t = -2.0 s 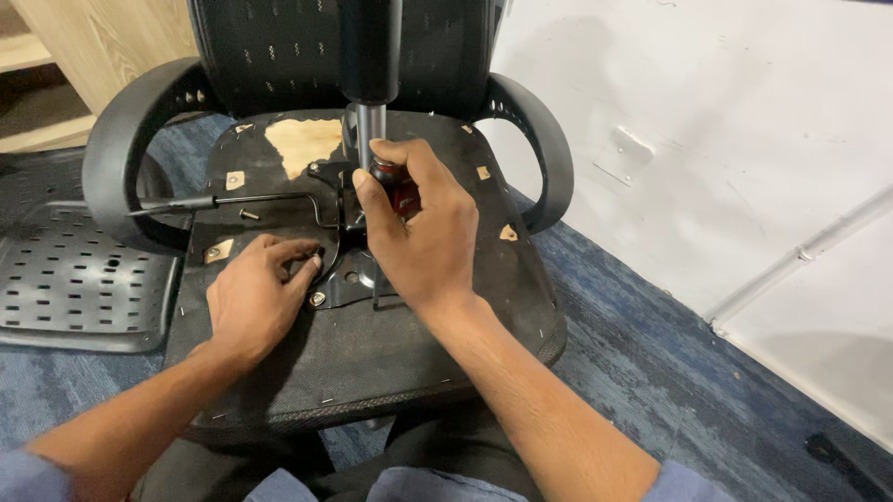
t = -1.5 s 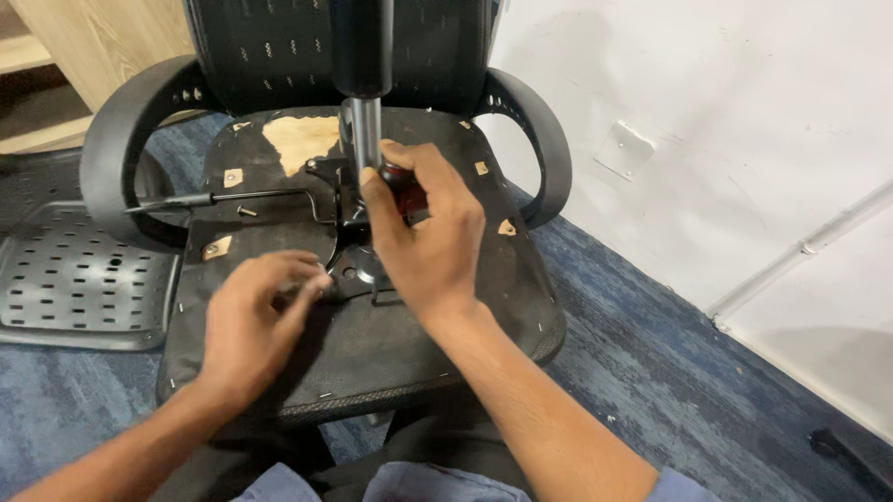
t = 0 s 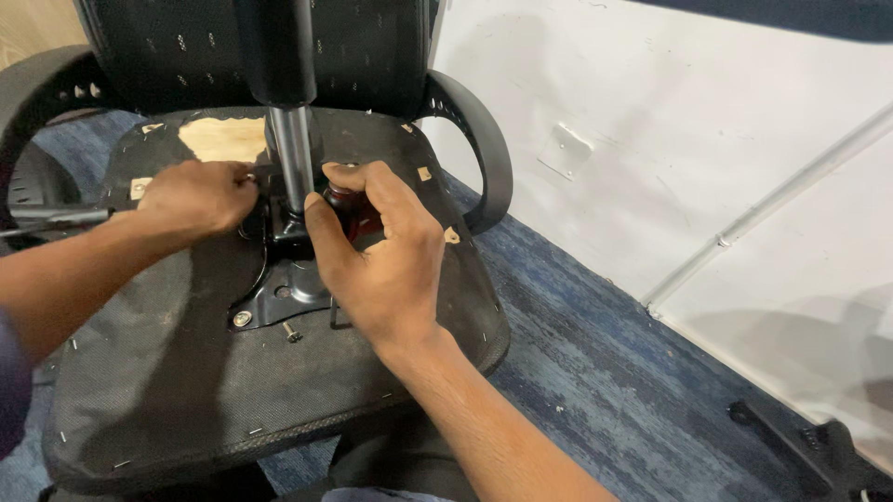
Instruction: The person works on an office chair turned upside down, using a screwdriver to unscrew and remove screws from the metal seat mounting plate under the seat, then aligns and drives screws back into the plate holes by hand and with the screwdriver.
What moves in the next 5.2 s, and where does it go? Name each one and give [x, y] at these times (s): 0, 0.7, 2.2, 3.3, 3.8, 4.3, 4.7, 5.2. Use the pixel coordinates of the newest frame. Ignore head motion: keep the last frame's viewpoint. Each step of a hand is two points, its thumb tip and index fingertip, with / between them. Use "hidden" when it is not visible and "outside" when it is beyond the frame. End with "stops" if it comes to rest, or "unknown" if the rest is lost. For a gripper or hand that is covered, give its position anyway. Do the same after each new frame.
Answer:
screwdriver with dark red handle: [354, 220] [350, 228] [372, 241] stops
small metal screw: [292, 332] [292, 332] [329, 321] [333, 317] [337, 322] [341, 327] [338, 338] [333, 352]
left hand: [249, 183]/[242, 179] [242, 183]/[225, 184] [320, 328]/[321, 313] [329, 312]/[326, 310] [339, 335]/[339, 321] [335, 346]/[341, 329] [325, 342]/[328, 326] [331, 351]/[329, 337]
right hand: [313, 200]/[328, 174] [306, 206]/[321, 182] [366, 179]/[382, 163] [365, 183]/[378, 168] [367, 191]/[380, 174] stops

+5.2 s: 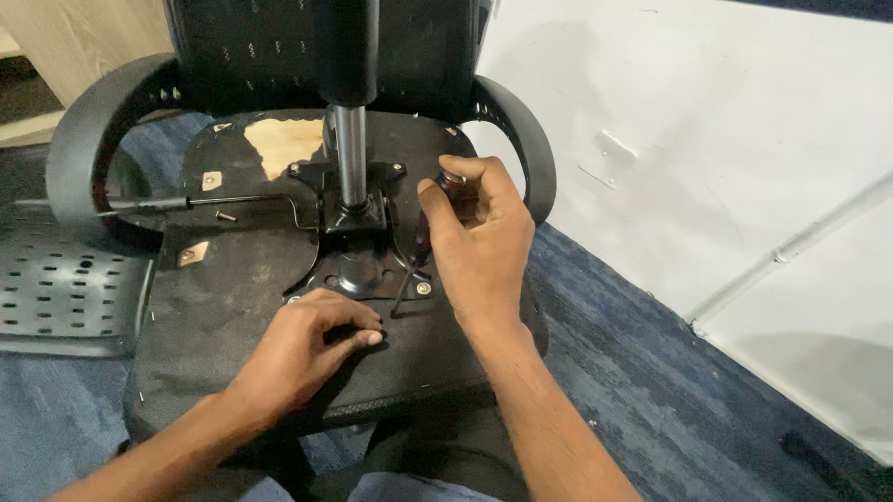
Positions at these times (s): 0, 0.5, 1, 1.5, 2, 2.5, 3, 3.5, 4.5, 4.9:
screwdriver with dark red handle: [423, 237] [421, 229] [426, 216] [417, 218] [434, 216] [425, 215] [422, 207] stops
small metal screw: [382, 336] hidden hidden hidden [387, 273] [404, 273] [397, 273] stops
left hand: [376, 338]/[374, 325] [373, 349]/[375, 334] [373, 357]/[371, 338] [361, 325]/[361, 310] [386, 267]/[382, 262] [400, 279]/[397, 266] stops
right hand: [426, 185]/[438, 168] [419, 171]/[434, 144] [428, 169]/[447, 146] [418, 173]/[439, 149] [442, 160]/[460, 140] [421, 166]/[439, 138] [426, 154]/[448, 129] [417, 159]/[441, 134] [414, 157]/[437, 129] [406, 162]/[432, 133]

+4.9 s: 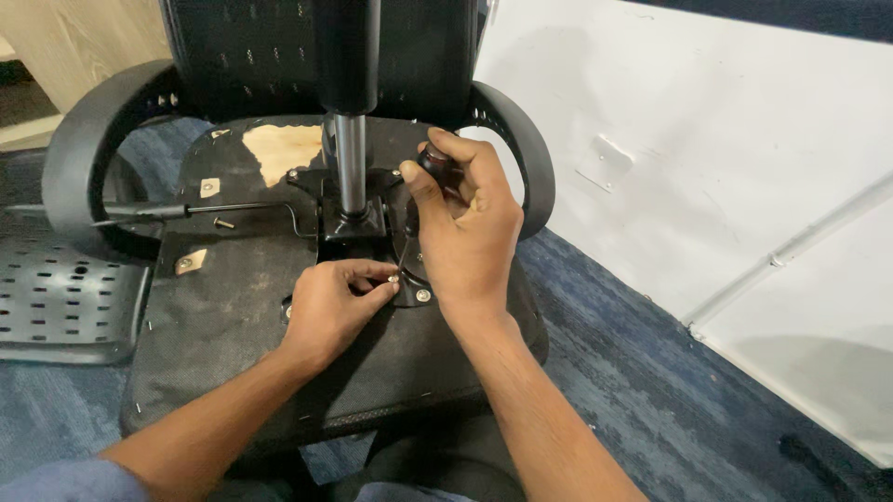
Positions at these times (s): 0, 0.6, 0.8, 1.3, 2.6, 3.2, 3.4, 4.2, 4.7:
right hand: [403, 168]/[429, 139] [399, 168]/[424, 139] [397, 171]/[423, 141] [384, 177]/[414, 156] [394, 172]/[399, 126] [394, 169]/[411, 141] [392, 177]/[416, 147] [394, 178]/[409, 143] [390, 169]/[415, 155]

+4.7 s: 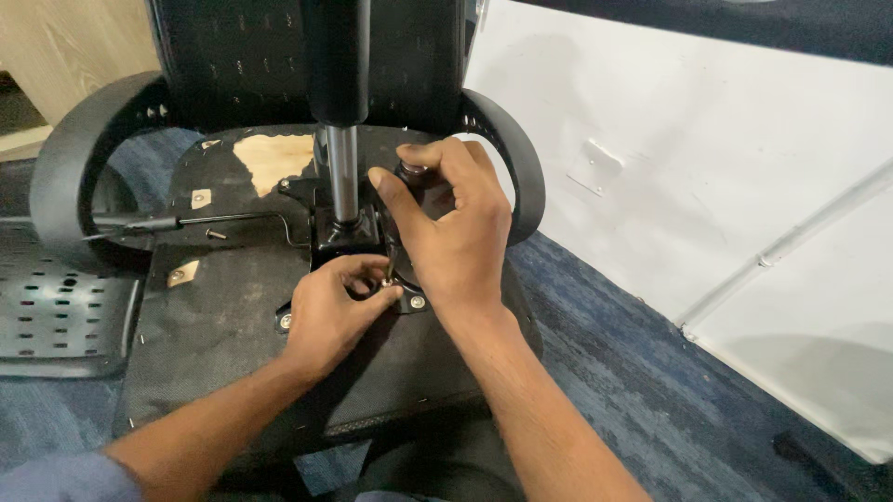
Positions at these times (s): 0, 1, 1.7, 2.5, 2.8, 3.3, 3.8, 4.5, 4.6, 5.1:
screwdriver with dark red handle: [398, 220] [406, 218] [418, 225] [415, 226] [414, 227] [411, 229] [418, 229] [405, 233] [404, 233] [393, 233]
small metal screw: [388, 282] [388, 280] [389, 283] [391, 289] [390, 295] [392, 292] [401, 298] stops
left hand: [395, 293]/[383, 267] [389, 289]/[386, 262] [386, 290]/[385, 271] [381, 294]/[386, 286] [380, 298]/[388, 286] [380, 294]/[386, 283] [388, 302]/[387, 278] [367, 297]/[379, 266] [375, 301]/[381, 267] [387, 289]/[386, 269]
right hand: [380, 177]/[405, 162] [414, 169]/[428, 141] [412, 185]/[437, 165] [414, 177]/[437, 156] [414, 175]/[434, 152] [409, 183]/[429, 164] [421, 177]/[441, 159] [401, 189]/[423, 169] [402, 189]/[423, 167] [385, 189]/[406, 167]

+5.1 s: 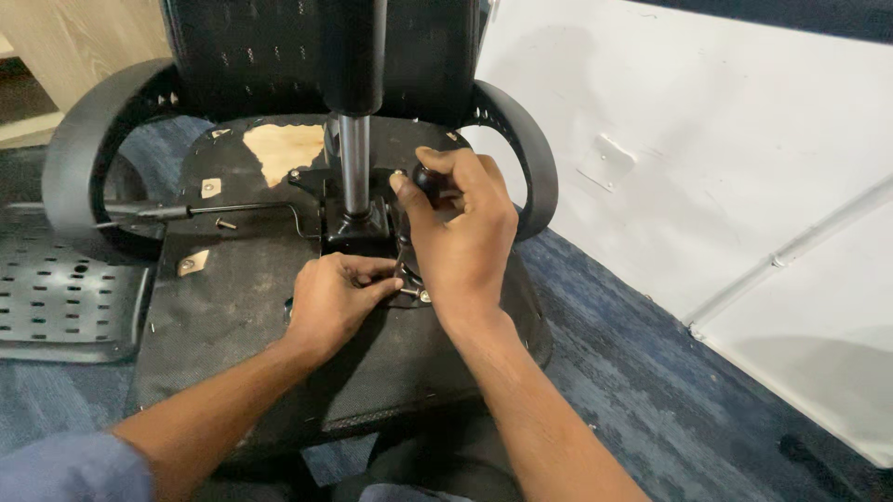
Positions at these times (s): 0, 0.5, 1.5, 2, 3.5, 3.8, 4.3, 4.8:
screwdriver with dark red handle: [406, 226] [405, 222] [413, 220] [419, 225] [428, 220] [434, 221] stops
small metal screw: [410, 291] [410, 291] [413, 289] [409, 286] [402, 268] stops
right hand: [399, 181]/[421, 159] [402, 175]/[415, 155] [405, 175]/[429, 172] [417, 176]/[438, 169] [446, 174]/[451, 161] [457, 170]/[469, 165] [452, 166]/[459, 148] [467, 174]/[472, 154]

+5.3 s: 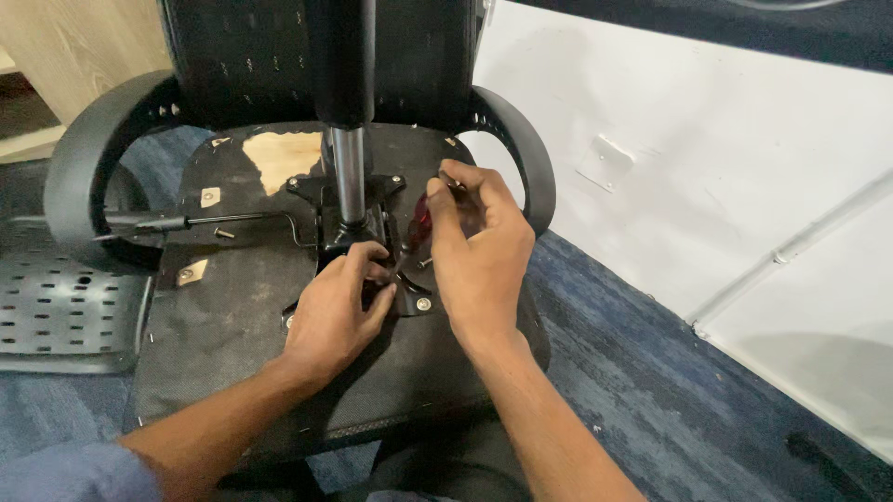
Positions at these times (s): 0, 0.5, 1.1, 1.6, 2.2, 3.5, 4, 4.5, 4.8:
right hand: [436, 185]/[443, 170] [427, 193]/[442, 179] [429, 173]/[431, 184] [432, 165]/[432, 154] [428, 192]/[441, 172] [431, 186]/[445, 180] [425, 177]/[444, 187] [416, 186]/[437, 164] [409, 188]/[429, 170]

